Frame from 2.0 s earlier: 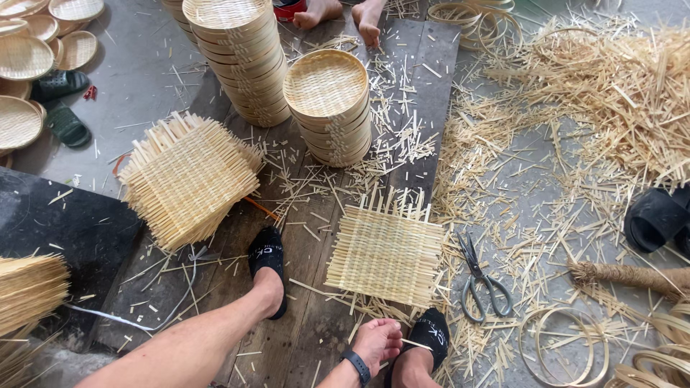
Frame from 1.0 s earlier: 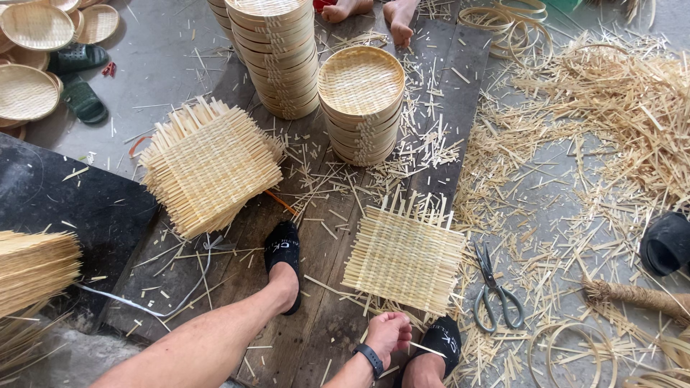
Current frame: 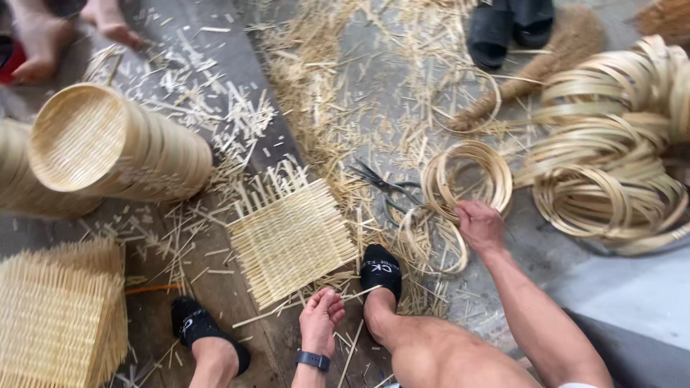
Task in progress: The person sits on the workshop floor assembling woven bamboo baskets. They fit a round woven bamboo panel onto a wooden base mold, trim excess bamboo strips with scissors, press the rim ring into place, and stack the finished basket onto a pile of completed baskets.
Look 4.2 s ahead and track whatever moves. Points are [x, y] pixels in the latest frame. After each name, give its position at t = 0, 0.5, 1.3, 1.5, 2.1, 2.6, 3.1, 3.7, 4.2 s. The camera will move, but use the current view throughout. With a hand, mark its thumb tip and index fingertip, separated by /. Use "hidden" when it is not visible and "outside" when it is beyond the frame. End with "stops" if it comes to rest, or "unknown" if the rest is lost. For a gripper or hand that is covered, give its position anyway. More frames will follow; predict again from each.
bamboo rim ring: hidden [460, 209] [372, 269] [366, 268] [363, 321] [279, 249] [302, 259] [292, 233] [305, 240]
left hand: [329, 294]/[330, 292] [369, 261]/[362, 241] [351, 279]/[351, 262] [348, 271]/[348, 253] [263, 231]/[307, 275] [184, 245]/[210, 250] [226, 237]/[230, 263] [241, 240]/[245, 239] [269, 255]/[259, 249]
right hand: [458, 210]/[458, 206] [439, 218]/[440, 210] [374, 264]/[362, 259] [367, 259]/[357, 249] [310, 284]/[299, 281] [327, 176]/[308, 189] [318, 193]/[337, 223] [329, 208]/[330, 202] [335, 220]/[338, 215]

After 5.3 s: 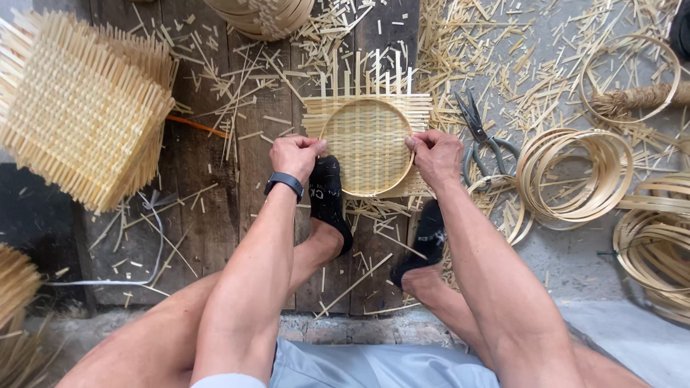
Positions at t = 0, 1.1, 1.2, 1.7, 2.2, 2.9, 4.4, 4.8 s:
woven bamboo panel: [367, 145] [376, 125] [377, 125] [366, 141] [402, 118] [403, 150] [391, 151] [385, 152]
bamboo rim ring: [367, 147] [376, 150] [376, 149] [365, 159] [384, 118] [367, 155] [379, 165] [373, 166]
metal scissors: [480, 138] [480, 138] [480, 138] [480, 138] [480, 138] [476, 142] [428, 147] [423, 148]
round wooden mold: hidden hidden hidden hidden [384, 129] [368, 153] [383, 163] [379, 169]
left hand: [322, 146]/[315, 143] [363, 110]/[365, 104] [365, 108]/[366, 102] [358, 109]/[356, 118] [377, 136]/[355, 119] [395, 172]/[361, 124] [386, 192]/[400, 143] [376, 193]/[405, 150]
right hand: [410, 138]/[413, 136] [340, 199]/[342, 150] [344, 200]/[346, 150] [382, 111]/[381, 126] [532, 160]/[543, 161] [479, 182]/[490, 171] [458, 151]/[467, 149] [453, 153]/[461, 149]

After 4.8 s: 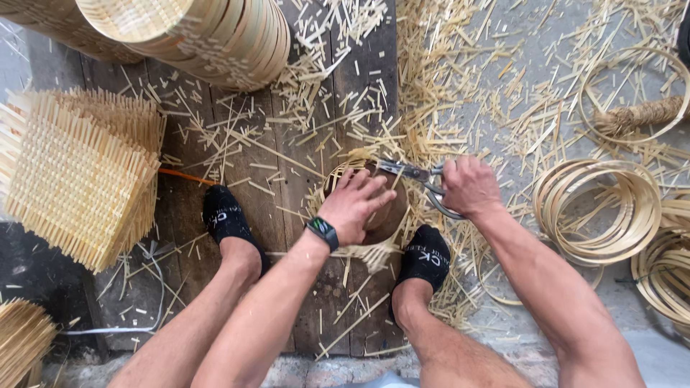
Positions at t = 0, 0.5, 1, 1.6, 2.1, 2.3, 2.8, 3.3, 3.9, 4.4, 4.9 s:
metal scissors: [418, 176] [420, 173] [424, 174] [415, 172] [421, 176] [415, 174] [422, 177] [423, 173] [415, 175] [411, 177] [476, 143]
round wooden mold: [369, 207] [363, 195] [360, 196] [358, 197] [359, 197] [362, 195] [360, 198] [361, 198] [364, 206] [362, 208] [359, 211]
left hand: [368, 231]/[394, 187] [377, 218]/[361, 169] [372, 222]/[367, 168] [378, 219]/[371, 171] [386, 227]/[370, 171] [386, 225]/[375, 177] [381, 231]/[380, 179] [375, 231]/[383, 185] [373, 238]/[388, 195] [365, 241]/[387, 211] [346, 168]/[338, 164]
right hand: [449, 180]/[457, 176] [447, 179]/[457, 177] [442, 183]/[458, 174] [445, 178]/[451, 173] [439, 180]/[452, 174] [440, 183]/[451, 174] [447, 181]/[454, 174] [442, 188]/[458, 172] [444, 184]/[454, 174] [438, 186]/[446, 177] [459, 179]/[487, 154]

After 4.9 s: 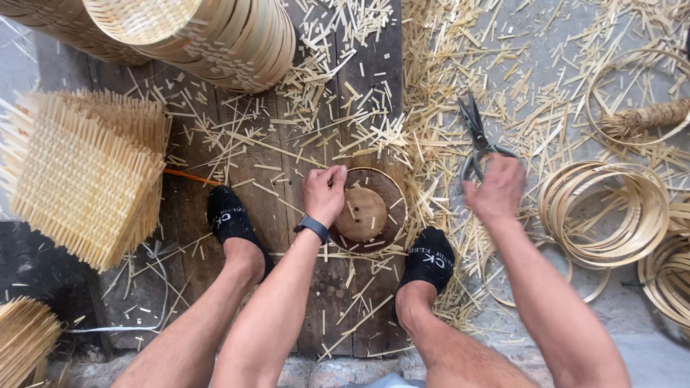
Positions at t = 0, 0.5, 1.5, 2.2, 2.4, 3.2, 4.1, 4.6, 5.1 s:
woven bamboo panel: [364, 210] [372, 211] [375, 202] [383, 181] [347, 192] [254, 1] outside stops
bamboo rim ring: [364, 210] [372, 211] [375, 202] [383, 181] [347, 192] [257, 1] outside outside hidden
round wooden mold: [363, 212] [373, 212] [372, 203] [395, 207] [422, 217] [352, 207] [351, 213] stops
woven bamboo panel: hidden hidden hidden hidden hidden [64, 188] [64, 188] [74, 171] [253, 197]
left hand: [350, 169]/[342, 165] [371, 166]/[364, 168] [353, 227]/[356, 226] [366, 201]/[364, 182] [307, 168]/[318, 167] [257, 95]/[274, 79] [198, 77]/[147, 33] [153, 206]/[116, 186] [304, 228]/[308, 226]
right hand: [464, 181]/[492, 156] [403, 199]/[409, 198] [407, 220]/[405, 223] [389, 225]/[407, 185] [449, 226]/[437, 196] [409, 194]/[395, 199] [421, 207]/[404, 216] [428, 205]/[411, 214] [443, 202]/[416, 202]

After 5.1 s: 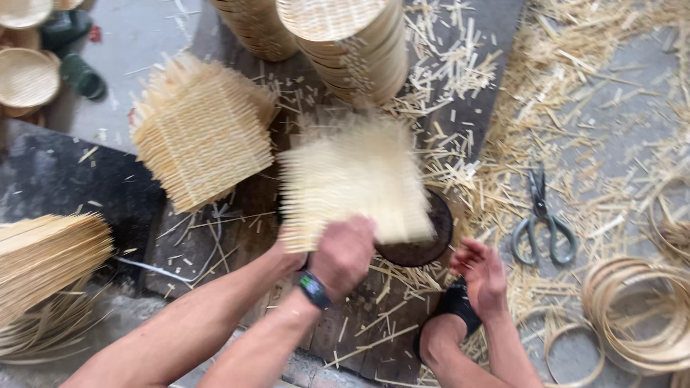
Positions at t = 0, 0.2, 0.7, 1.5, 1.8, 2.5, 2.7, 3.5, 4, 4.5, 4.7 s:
woven bamboo panel: [354, 183] [417, 229] [411, 223] [418, 225] stops
bamboo rim ring: hidden hidden hidden [647, 312] [661, 335] [459, 264] [454, 248] [415, 222] [410, 220] [407, 223] [404, 222]
left hand: [367, 230]/[370, 230] [408, 287]/[422, 270] [362, 223]/[358, 216] [316, 187]/[286, 171] [399, 184]/[395, 175] [411, 193]/[393, 215] [408, 190]/[398, 211] [374, 191]/[374, 190] [371, 205]/[366, 196] stops
right hand: [493, 251]/[465, 245] [452, 239]/[455, 232] [444, 236]/[450, 230] [600, 306]/[600, 304] [606, 326]/[595, 321] [510, 219]/[514, 256] [530, 208]/[501, 236] [461, 224]/[464, 216] [454, 224]/[458, 214] [447, 222]/[454, 217] [445, 219]/[453, 214]

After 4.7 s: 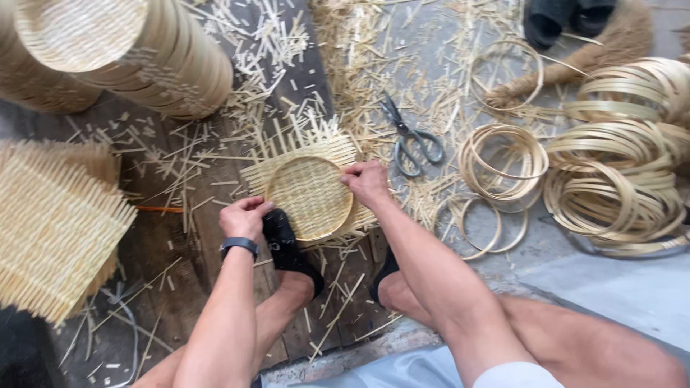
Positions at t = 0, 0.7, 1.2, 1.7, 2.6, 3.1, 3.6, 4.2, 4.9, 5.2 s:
metal scissors: [404, 131] [404, 131] [404, 131] [404, 131] [404, 131] [407, 142] [389, 173] [359, 167] [354, 168] [366, 168]
round wooden mold: hidden hidden hidden hidden [306, 170] [311, 190] [313, 192] [317, 191] [319, 198] [311, 193]
woven bamboo panel: [308, 194] [317, 176] [319, 178] [312, 196] [319, 174] [313, 187] [311, 188] [316, 189] [317, 195] [311, 189]
bamboo rim ring: [308, 198] [311, 194] [309, 197] [303, 203] [308, 173] [310, 193] [311, 192] [316, 193] [317, 199] [311, 194]
left hand: [271, 200]/[262, 196] [289, 171]/[287, 158] [284, 167]/[282, 159] [285, 161]/[283, 159] [311, 214]/[314, 200] [338, 192]/[293, 169] [324, 225]/[328, 168] [334, 210]/[310, 167] [312, 224]/[332, 180] [339, 201]/[288, 178]
right hand: [339, 177]/[344, 169] [296, 246]/[285, 199] [291, 236]/[281, 207] [293, 158]/[306, 157] [436, 149]/[450, 153] [404, 171]/[420, 148] [388, 195]/[409, 181] [379, 180]/[392, 164] [379, 178]/[388, 166] [379, 181]/[393, 162]

